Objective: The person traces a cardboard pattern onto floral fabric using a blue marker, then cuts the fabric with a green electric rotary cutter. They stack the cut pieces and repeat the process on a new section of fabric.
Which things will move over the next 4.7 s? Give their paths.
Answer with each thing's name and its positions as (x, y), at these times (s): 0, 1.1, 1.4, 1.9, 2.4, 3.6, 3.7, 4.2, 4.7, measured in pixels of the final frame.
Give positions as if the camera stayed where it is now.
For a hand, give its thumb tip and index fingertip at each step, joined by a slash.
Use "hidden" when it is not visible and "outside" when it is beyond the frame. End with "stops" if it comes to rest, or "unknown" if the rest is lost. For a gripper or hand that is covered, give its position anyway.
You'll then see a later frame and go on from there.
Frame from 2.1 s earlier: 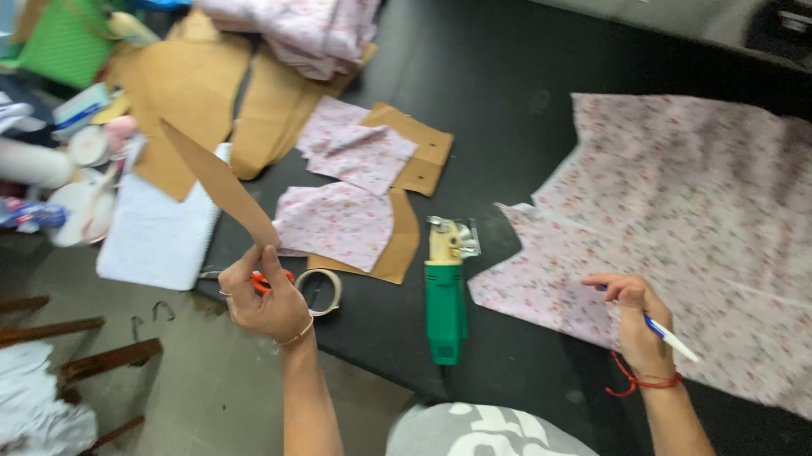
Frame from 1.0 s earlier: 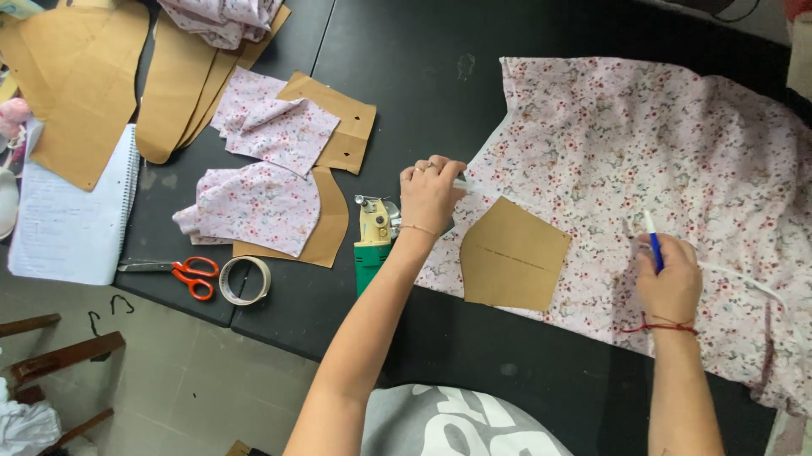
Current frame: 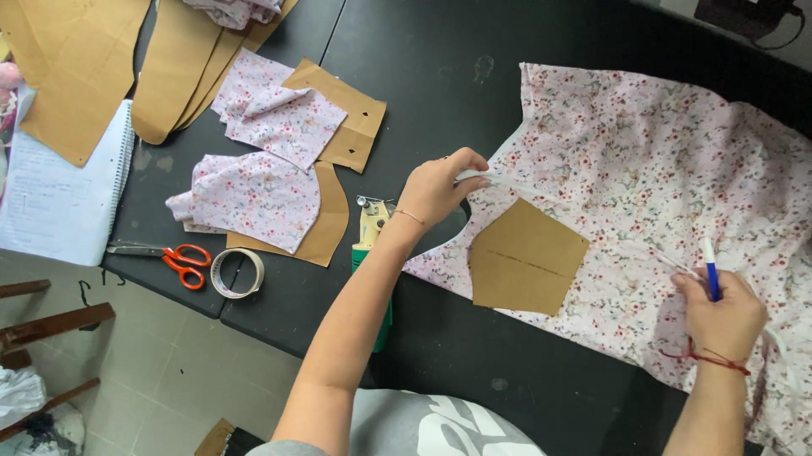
blue pen with white cap: (712, 275) (592, 283) (589, 281) (606, 259) (495, 261) (579, 204) (574, 209) (636, 262) (564, 340)
left hand: (484, 181)/(479, 171) (509, 306)/(528, 268) (517, 301)/(535, 257) (520, 302)/(525, 264) (523, 301)/(525, 285) (530, 268)/(528, 263) (525, 264)/(525, 256) (538, 279)/(554, 242) (538, 288)/(575, 245)
right hand: (679, 275)/(699, 272) (554, 275)/(570, 273) (553, 276)/(569, 272) (606, 251)/(584, 251) (473, 276)/(472, 268) (553, 195)/(553, 192) (552, 201)/(551, 197) (610, 246)/(607, 244) (557, 330)/(561, 314)

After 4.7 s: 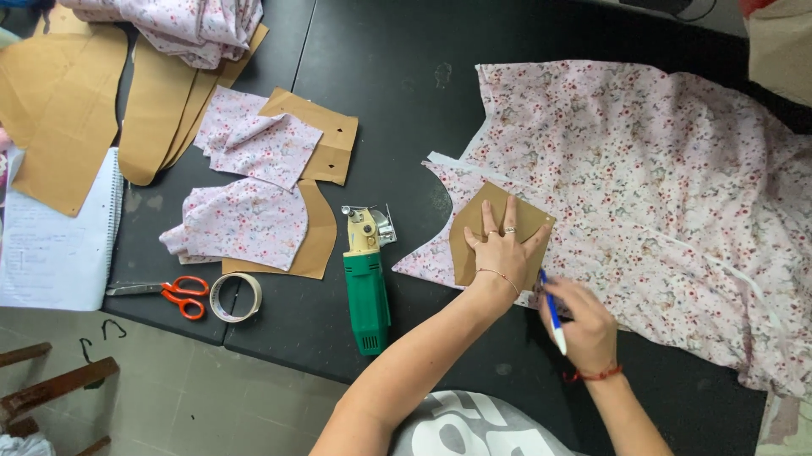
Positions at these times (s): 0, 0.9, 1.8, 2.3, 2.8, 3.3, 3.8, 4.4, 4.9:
pentagonal cardboard pattern: (500, 236) (500, 236) (500, 236) (513, 231) outside outside hidden hidden hidden
blue pen with white cap: (552, 312) (549, 283) (608, 293) (603, 362) (602, 382) stops
green electric rotary cutter: (365, 279) (365, 279) (365, 279) (365, 279) (365, 279) (365, 279) (365, 279) (369, 282) (410, 305)
left hand: (522, 268)/(549, 223) (459, 277)/(483, 262) (466, 288)/(490, 263) (484, 290)/(517, 273) outside outside outside (347, 434)/(361, 427) (352, 358)/(352, 366)
right hand: (543, 303)/(545, 287) (522, 287)/(519, 281) (580, 304)/(583, 310) (605, 401)/(613, 403) outside outside outside (362, 348)/(402, 316) (390, 336)/(420, 296)

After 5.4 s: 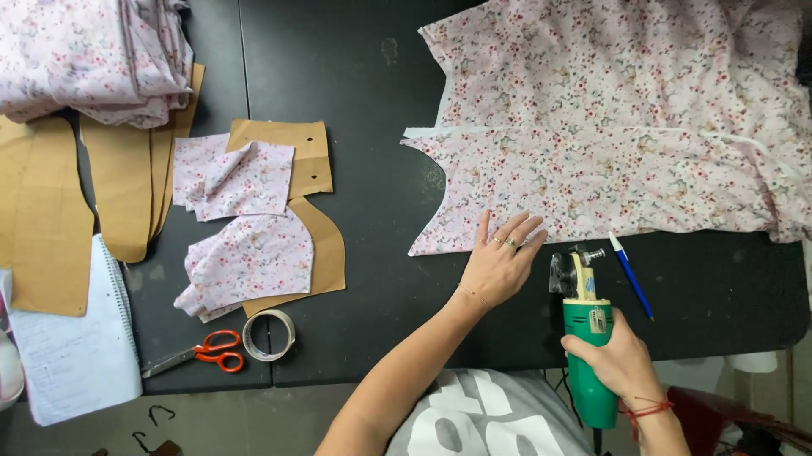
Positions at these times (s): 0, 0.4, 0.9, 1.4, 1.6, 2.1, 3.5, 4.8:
green electric rotary cutter: (589, 336) (582, 305) (584, 259) (585, 202) (594, 195) (632, 155) (501, 116) (556, 335)
pentagonal floral fabric piece: hidden hidden hidden hidden hidden (483, 179) (483, 179) (465, 257)
left hand: (530, 253)/(544, 233) (528, 253)/(537, 235) (523, 246)/(527, 238) (523, 252)/(526, 251) (523, 252)/(534, 239) (520, 251)/(529, 236) (522, 255)/(530, 237) (461, 358)/(472, 348)
right hand: (566, 338)/(587, 321) (555, 298)/(581, 287) (548, 255)/(584, 236) (551, 200)/(564, 192) (565, 202)/(576, 180) (620, 181)/(610, 135) (483, 133)/(479, 117) (532, 373)/(532, 337)

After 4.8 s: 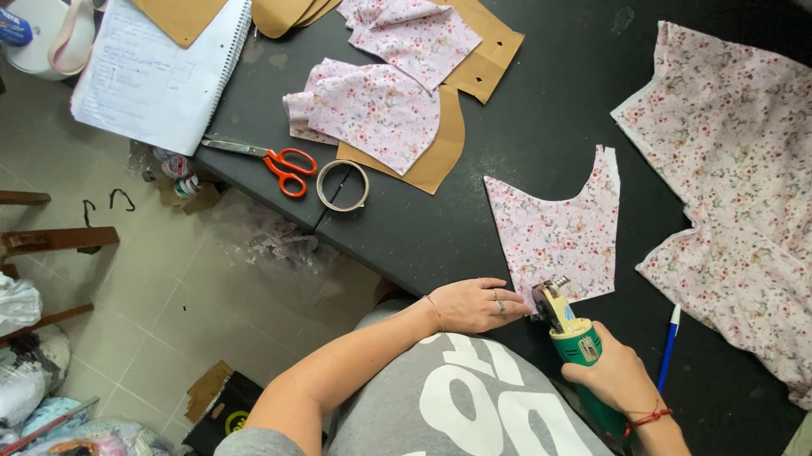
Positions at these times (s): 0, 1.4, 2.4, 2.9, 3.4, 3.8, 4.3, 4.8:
green electric rotary cutter: (581, 355) (484, 290) (511, 233) (530, 218) (559, 211) (586, 303) (621, 329) hidden
pentagonal floral fabric piece: (565, 241) (565, 243) (574, 252) (562, 263) stops
thin floral fabric scrap: hidden hidden (520, 175) (531, 164) (541, 177) (446, 217) (214, 272) (204, 273)
left hand: (507, 318)/(523, 316) (496, 211)/(503, 210) (507, 179)/(511, 182) (500, 155)/(503, 158) (495, 180)/(499, 177) (417, 188)/(422, 188) (173, 259)/(175, 252) (191, 271)/(182, 261)
right hand: (565, 368)/(576, 341) (472, 261)/(495, 281) (523, 204)/(523, 228) (549, 191)/(543, 210) (573, 166)/(560, 219) (569, 289)/(596, 286) (590, 335)/(621, 340) (538, 288)/(554, 273)

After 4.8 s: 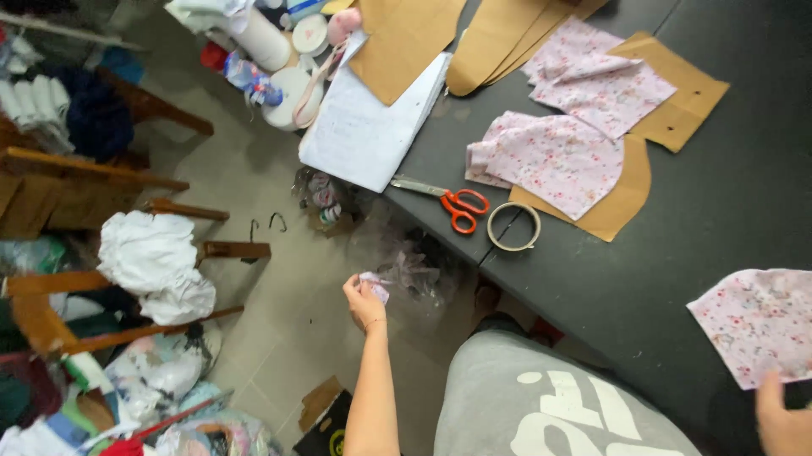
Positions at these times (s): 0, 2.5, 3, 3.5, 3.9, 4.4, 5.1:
pentagonal floral fabric piece: (759, 323) hidden hidden (704, 250) outside (719, 317) (767, 320)
stack of long floral fabric strips: hidden outside outside outside outside (790, 207) (804, 217)
left hand: (365, 284)/(359, 274) outside outside outside (743, 236)/(769, 218) (695, 222)/(724, 207) (791, 227)/(768, 209)

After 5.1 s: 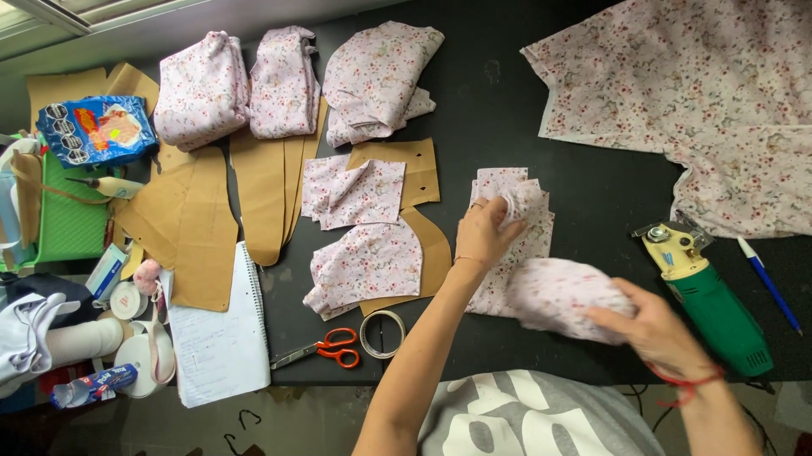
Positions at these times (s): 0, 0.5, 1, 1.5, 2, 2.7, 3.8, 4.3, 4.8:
pentagonal floral fabric piece: (567, 299) (549, 258) (556, 225) (491, 280) (485, 270) (485, 270) hidden hidden hidden
stack of long floral fabric strips: (510, 238) (502, 306) (492, 290) (492, 305) (494, 267) (489, 236) stops
narrow folded stack of floral fabric: (283, 82) (283, 82) (283, 82) (283, 82) (283, 82) (283, 82) (492, 276) (483, 288) (471, 307)
small floral fabric tab: hidden hidden hidden hidden (550, 268) (544, 262) (649, 248) (627, 287) (520, 312)
left hand: (525, 228)/(504, 225) (503, 414)/(521, 402) (513, 396)/(523, 385) (512, 389)/(519, 381) (519, 322)/(524, 312) (352, 158)/(360, 123) (440, 312)/(454, 311) (498, 318)/(496, 314) (423, 365)/(415, 363)
right hand: (591, 314)/(595, 296) (583, 265)/(584, 247) (574, 251)/(570, 245) (513, 294)/(508, 272) (549, 269)/(556, 263) (548, 258)/(552, 252) (632, 231)/(640, 217) (636, 289)/(644, 273) (511, 307)/(512, 285)

